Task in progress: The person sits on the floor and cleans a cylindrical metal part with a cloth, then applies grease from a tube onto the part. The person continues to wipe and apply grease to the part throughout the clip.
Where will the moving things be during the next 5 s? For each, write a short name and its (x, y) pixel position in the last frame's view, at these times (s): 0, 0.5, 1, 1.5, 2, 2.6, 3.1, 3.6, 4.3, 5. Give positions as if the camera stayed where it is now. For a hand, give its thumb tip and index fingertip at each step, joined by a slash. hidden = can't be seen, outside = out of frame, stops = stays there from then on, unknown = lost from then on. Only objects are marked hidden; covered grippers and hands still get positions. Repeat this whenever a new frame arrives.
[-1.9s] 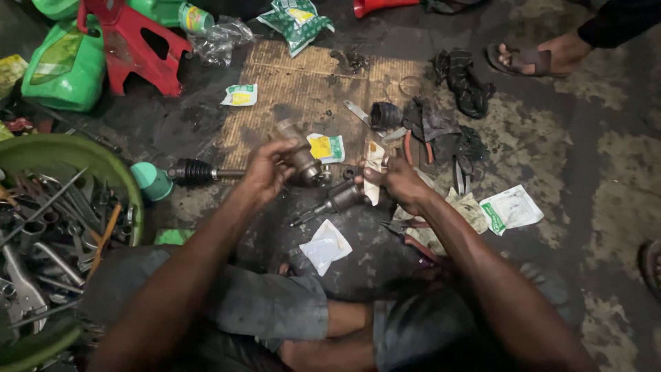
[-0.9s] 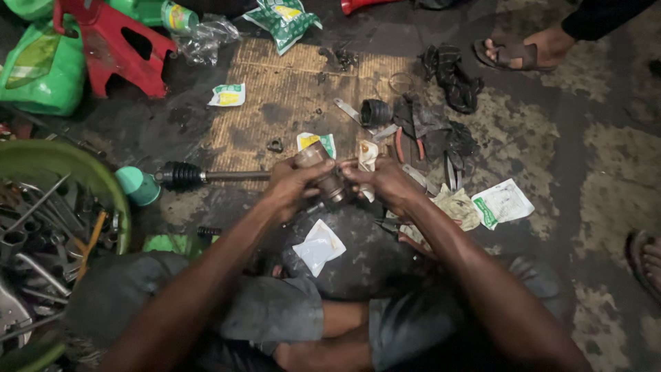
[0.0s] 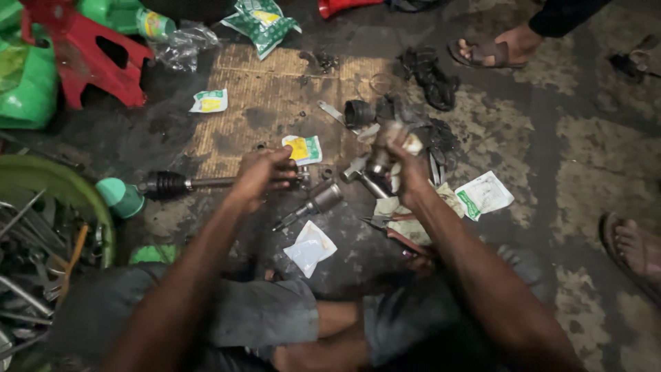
short metal cylindrical joint housing: (386, 151) (444, 155) (479, 91) stops
metal joint housing with splined shaft: (322, 199) (322, 199) (322, 199) (322, 199) (322, 199) (322, 199) (322, 199) (335, 192) (323, 183) (323, 184)
crumpled cream grease sachet: (409, 148) (469, 155) (341, 177) (344, 186) (341, 188) (337, 194) (338, 203) (356, 176) (350, 169) (340, 177)
left hand: (287, 149)/(290, 155) (286, 153)/(287, 159) (325, 184)/(323, 188) (330, 187)/(338, 189) (330, 184)/(333, 188) (330, 190)/(326, 194) (339, 192)/(328, 210) (342, 211)/(321, 174) (330, 202)/(312, 172) (328, 202)/(311, 173)
right hand: (392, 146)/(390, 149) (449, 142)/(456, 145) (335, 181)/(353, 177) (333, 187)/(351, 184) (345, 182)/(347, 178) (340, 190)/(345, 185) (330, 204)/(326, 201) (358, 201)/(366, 184) (347, 169)/(348, 177) (347, 181)/(349, 183)

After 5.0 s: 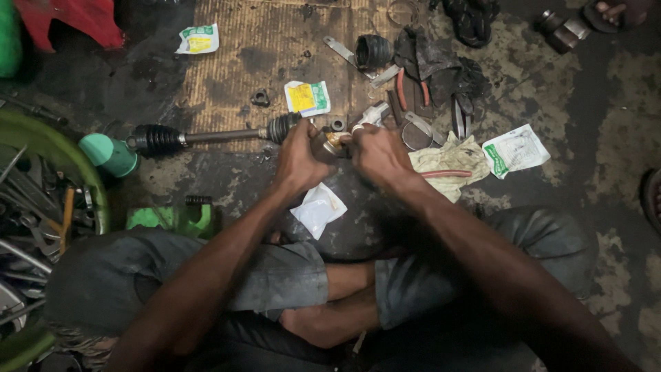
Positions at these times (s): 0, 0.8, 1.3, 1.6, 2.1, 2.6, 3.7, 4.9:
crumpled cream grease sachet: (347, 137) (350, 137) (351, 146) (349, 145) (350, 146) (347, 154) (370, 123) (364, 139)
left hand: (333, 167)/(314, 133) (333, 165)/(311, 135) (331, 163)/(310, 131) (331, 162)/(309, 135) (337, 163)/(312, 135) (334, 152)/(304, 131) (316, 164)/(312, 128) (319, 177)/(317, 137)
right hand: (355, 143)/(357, 145) (347, 135)/(345, 129) (343, 144)/(342, 134) (343, 143)/(341, 134) (343, 140)/(343, 135) (338, 152)/(333, 140) (363, 129)/(360, 126) (364, 143)/(358, 148)

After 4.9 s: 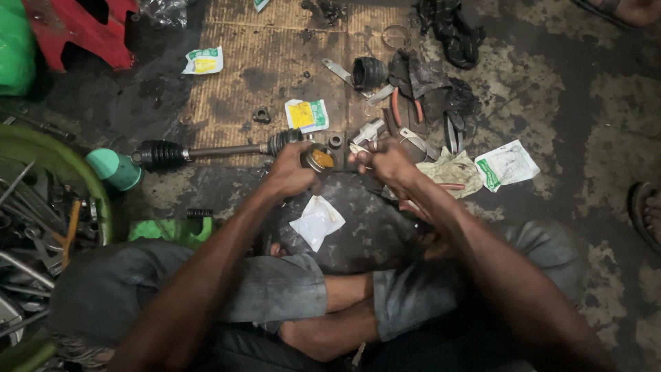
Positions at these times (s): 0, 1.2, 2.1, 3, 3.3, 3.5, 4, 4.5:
crumpled cream grease sachet: (360, 151) (362, 147) (371, 145) (351, 145) (352, 145) (348, 148) (341, 150) (339, 158)
left hand: (317, 188)/(315, 149) (318, 188)/(316, 150) (320, 188)/(315, 146) (321, 189)/(318, 151) (321, 189)/(316, 149) (322, 188)/(317, 149) (325, 181)/(315, 144) (334, 168)/(313, 138)
right hand: (360, 155)/(355, 160) (373, 161)/(365, 164) (373, 146)/(363, 154) (351, 144)/(350, 152) (344, 149)/(346, 143) (340, 149)/(342, 146) (341, 149)/(344, 147) (335, 156)/(334, 152)

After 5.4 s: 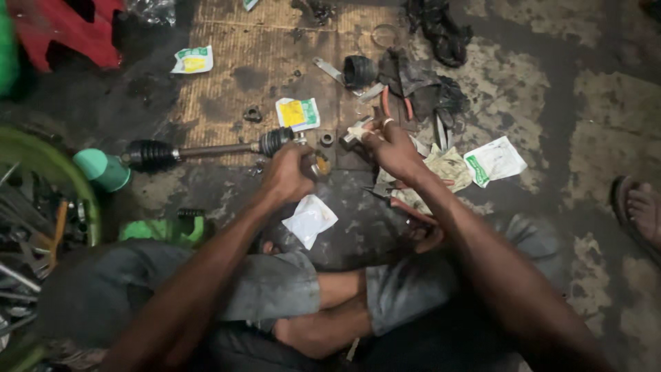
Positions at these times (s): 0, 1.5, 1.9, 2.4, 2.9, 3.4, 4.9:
crumpled cream grease sachet: (359, 131) (322, 109) stops
white and green spouted grease pouch: (494, 161) (498, 160) (500, 154) (342, 164) (309, 195) (304, 212) (322, 157)
left hand: (306, 181)/(308, 151) (303, 175)/(302, 161) (302, 167)/(299, 155) (350, 180)/(322, 117) (330, 167)/(327, 154) (322, 165)/(327, 172) (305, 125)/(317, 128)
right hand: (364, 139)/(364, 133) (442, 163)/(455, 158) (455, 130)/(468, 128) (363, 125)/(371, 118) (341, 157)/(343, 161) (334, 168)/(331, 166) (334, 193)/(332, 176)

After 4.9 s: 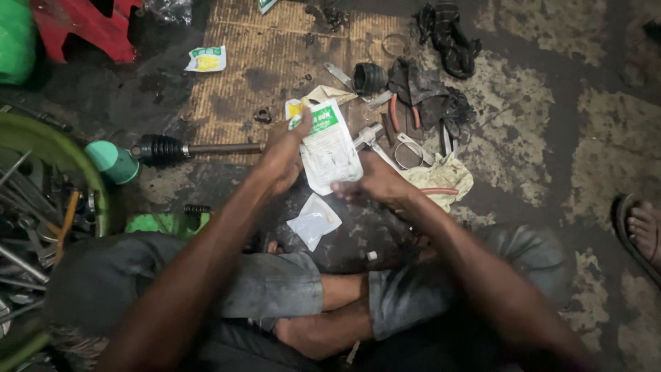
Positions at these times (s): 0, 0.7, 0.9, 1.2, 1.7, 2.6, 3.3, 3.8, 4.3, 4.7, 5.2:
metal joint housing with splined shaft: (321, 166) (321, 166) (321, 166) (321, 166) (321, 166) (321, 166) (326, 171) (330, 174) stops
white and green spouted grease pouch: (328, 146) (313, 131) (316, 128) (318, 139) (328, 142) (337, 157) (355, 137) (376, 143) (362, 172) stops
left hand: (311, 117)/(323, 121) (315, 161)/(325, 141) (309, 167)/(323, 145) (300, 158)/(304, 153) (316, 163)/(321, 153) (355, 186)/(341, 157) (316, 175)/(299, 160) (319, 187)/(316, 157) (319, 188)/(315, 156) (320, 185)/(322, 162) (328, 193)/(331, 159)
right hand: (337, 186)/(336, 169) (383, 180)/(386, 156) (416, 184)/(424, 173) (414, 170)/(421, 167) (338, 167)/(337, 159) (307, 194)/(317, 161) (331, 164)/(352, 123) (377, 156)/(374, 133) (374, 177)/(370, 167) (366, 173)/(365, 171) (367, 167)/(369, 170)

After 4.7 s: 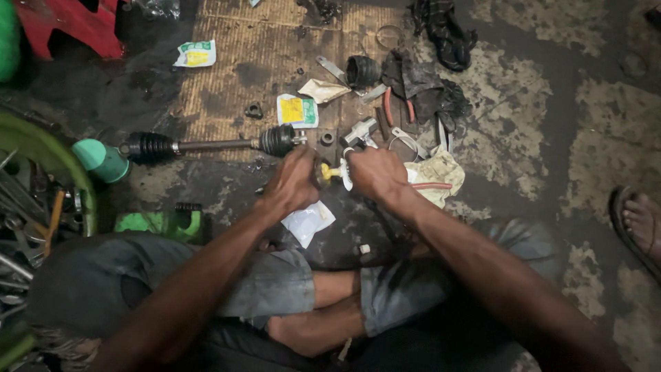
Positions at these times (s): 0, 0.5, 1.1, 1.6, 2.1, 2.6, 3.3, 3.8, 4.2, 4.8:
metal joint housing with splined shaft: (321, 172) (324, 175) (324, 169) (324, 166) (317, 155) (302, 147) (308, 158) stops
white and green spouted grease pouch: (349, 173) (354, 171) (355, 171) (355, 169) (374, 132) (348, 199) stops
left hand: (313, 183)/(316, 160) (321, 191)/(324, 157) (328, 188)/(312, 154) (332, 178)/(309, 149) (331, 176)/(308, 141) (316, 168)/(290, 118) (318, 183)/(302, 122) (314, 187)/(311, 131) (313, 185)/(313, 130) (312, 189)/(307, 124)
right hand: (360, 171)/(359, 169) (360, 164)/(363, 168) (362, 163)/(364, 168) (361, 160)/(363, 166) (361, 144)/(377, 111) (352, 185)/(358, 149) (354, 175)/(325, 157) (354, 178)/(325, 168) (343, 189)/(309, 159) (353, 189)/(309, 141)

